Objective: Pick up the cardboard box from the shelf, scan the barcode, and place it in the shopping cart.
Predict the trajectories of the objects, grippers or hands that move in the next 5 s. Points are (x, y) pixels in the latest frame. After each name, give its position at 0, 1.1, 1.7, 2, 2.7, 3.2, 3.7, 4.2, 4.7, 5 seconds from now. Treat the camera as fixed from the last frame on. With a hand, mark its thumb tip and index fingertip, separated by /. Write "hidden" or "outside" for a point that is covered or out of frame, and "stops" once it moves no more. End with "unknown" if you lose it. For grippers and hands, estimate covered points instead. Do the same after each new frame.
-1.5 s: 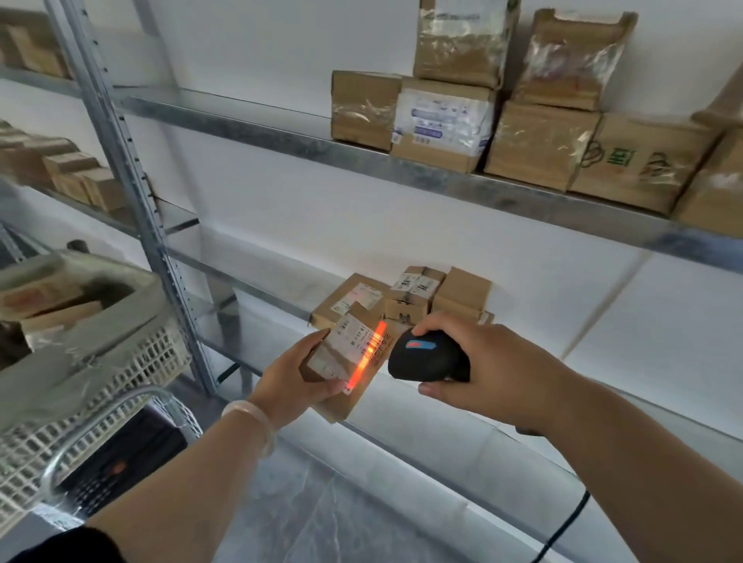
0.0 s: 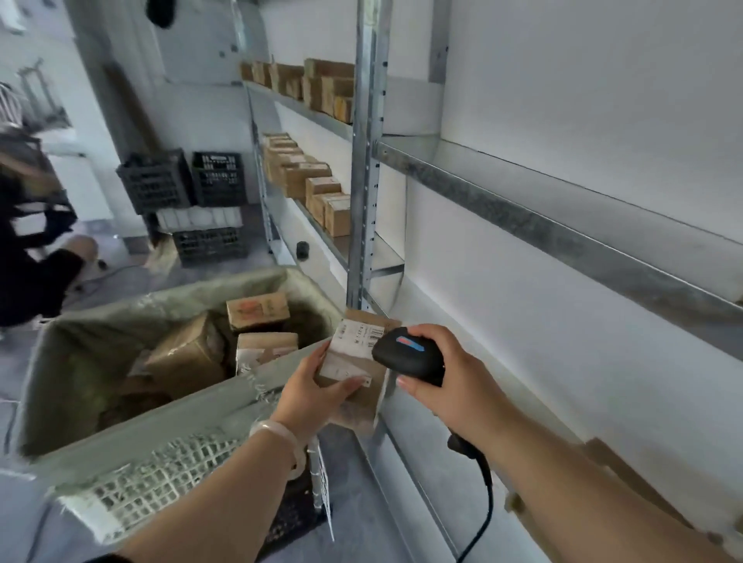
black corded barcode scanner: (411, 356) (134, 324) (329, 324) (541, 489) hidden hidden hidden hidden hidden hidden
flat cardboard box with white label: (358, 366) (80, 346) (128, 369) hidden hidden hidden hidden hidden hidden hidden
left hand: (363, 377)/(333, 341) (103, 357)/(70, 343) (313, 330)/(311, 292) (488, 455)/(488, 383) unknown
right hand: (398, 382)/(408, 335) (120, 342)/(134, 308) (309, 337)/(336, 310) (506, 493)/(559, 468) unknown

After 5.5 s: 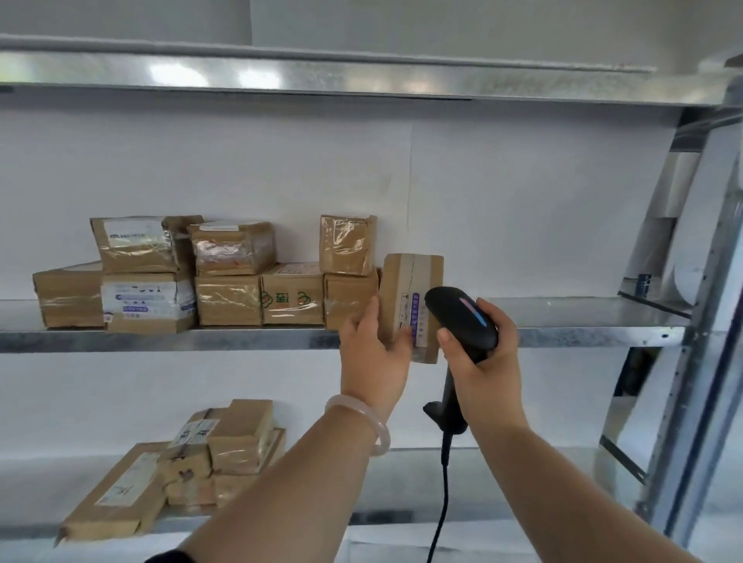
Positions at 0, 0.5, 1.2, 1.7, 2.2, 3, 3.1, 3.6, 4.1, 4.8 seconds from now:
black corded barcode scanner: (462, 325) (373, 463) (358, 490) (381, 482) (351, 494) (303, 528) (303, 529) (293, 538) outside outside
small cardboard box with black handwriting on label: (411, 306) (331, 440) (330, 487) (340, 497) (305, 506) (251, 524) (250, 527) (234, 550) outside outside
left hand: (404, 321)/(381, 289) (339, 466)/(319, 446) (337, 504)/(322, 475) (325, 520)/(330, 491) (296, 527)/(276, 482) (244, 544)/(208, 505) (244, 546)/(207, 509) outside/(189, 533) outside outside
right hand: (439, 334)/(474, 303) (352, 476)/(382, 440) (341, 508)/(364, 465) (363, 494)/(388, 459) (333, 519)/(353, 471) (282, 559)/(305, 502) (283, 561)/(305, 505) outside/(295, 509) outside outside

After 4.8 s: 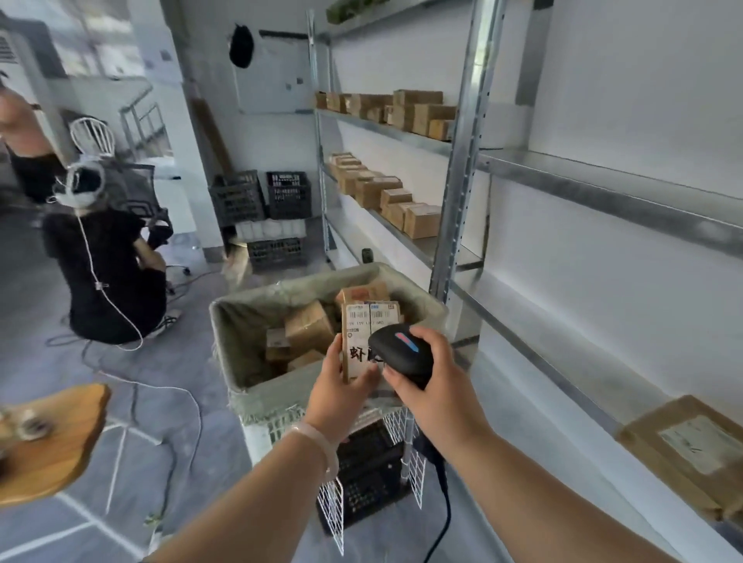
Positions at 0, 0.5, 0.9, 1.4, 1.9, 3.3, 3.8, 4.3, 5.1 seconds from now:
black corded barcode scanner: (402, 354) (343, 307) (290, 299) (335, 292) (546, 338) outside outside hidden hidden
small cardboard box with black handwriting on label: (367, 341) (316, 304) (265, 306) (300, 326) hidden hidden hidden hidden hidden
left hand: (376, 366)/(349, 334) (325, 326)/(308, 302) (273, 322)/(257, 306) (317, 304)/(305, 286) (529, 338)/(526, 296) outside outside outside outside
right hand: (384, 373)/(409, 333) (332, 321)/(343, 291) (279, 310)/(291, 287) (321, 302)/(339, 282) (523, 348)/(557, 323) outside outside unknown

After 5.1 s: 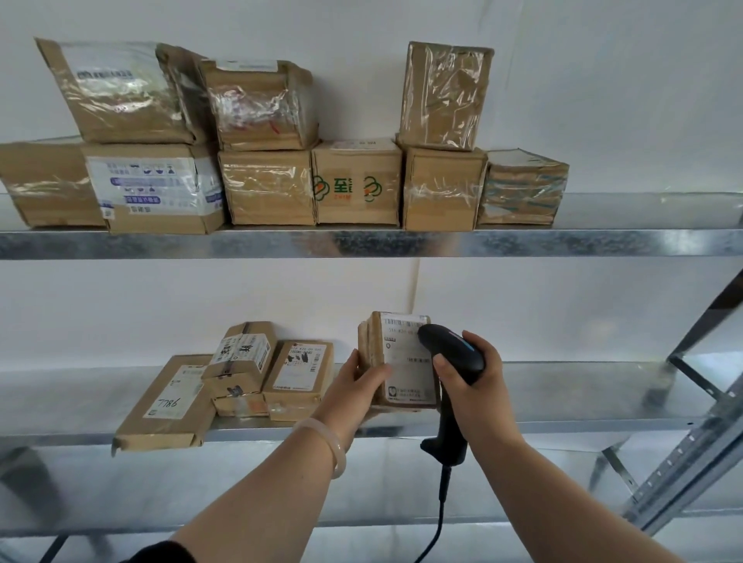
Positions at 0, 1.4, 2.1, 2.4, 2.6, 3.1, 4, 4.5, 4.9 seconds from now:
black corded barcode scanner: (453, 354) (414, 367) (210, 414) outside outside outside hidden outside outside
small taped cardboard box with white shipping label: (398, 360) (348, 373) (130, 438) outside outside hidden hidden hidden hidden
left hand: (393, 365)/(391, 352) (351, 385)/(332, 353) (179, 432)/(141, 407) outside outside outside unknown
right hand: (436, 356)/(461, 333) (397, 389)/(415, 347) (196, 450)/(208, 386) outside outside outside unknown

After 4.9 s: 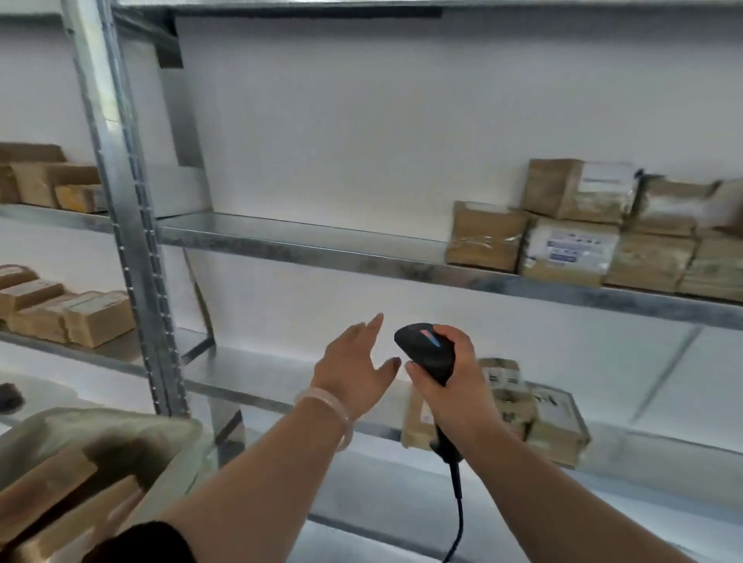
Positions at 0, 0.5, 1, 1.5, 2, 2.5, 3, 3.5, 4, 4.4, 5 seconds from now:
black corded barcode scanner: (426, 352) (734, 341) outside outside outside outside outside outside outside outside outside
tape-wrapped cardboard box with yellow-marked label: outside outside outside outside outside outside outside outside outside outside (706, 481)
left hand: (396, 353)/(378, 306) (686, 342)/(648, 288) outside outside outside outside outside outside outside outside (735, 503)/(685, 466)
right hand: (409, 364)/(434, 329) (709, 351)/outside outside outside outside outside outside outside outside outside outside

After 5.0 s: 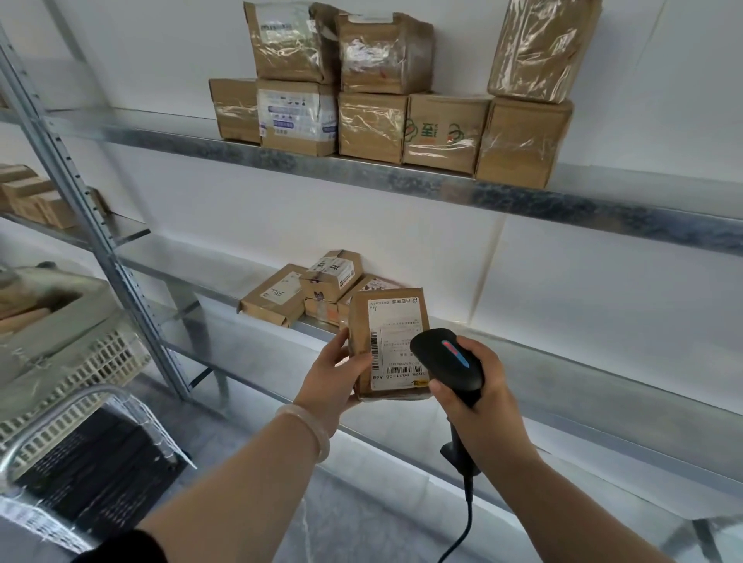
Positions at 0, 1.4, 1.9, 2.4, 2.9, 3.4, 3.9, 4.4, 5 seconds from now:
black corded barcode scanner: (448, 364) (453, 374) (327, 341) (60, 329) outside outside outside outside (182, 246)
tape-wrapped cardboard box with yellow-marked label: (389, 344) (355, 342) (274, 351) outside outside outside outside outside hidden
left hand: (372, 353)/(361, 326) (344, 354)/(316, 336) (259, 367)/(238, 351) (15, 368)/outside outside outside outside outside (185, 257)/(181, 218)
right hand: (430, 386)/(453, 344) (436, 389)/(451, 350) (313, 366)/(325, 316) (41, 356)/(60, 305) outside outside outside outside (175, 260)/(183, 227)

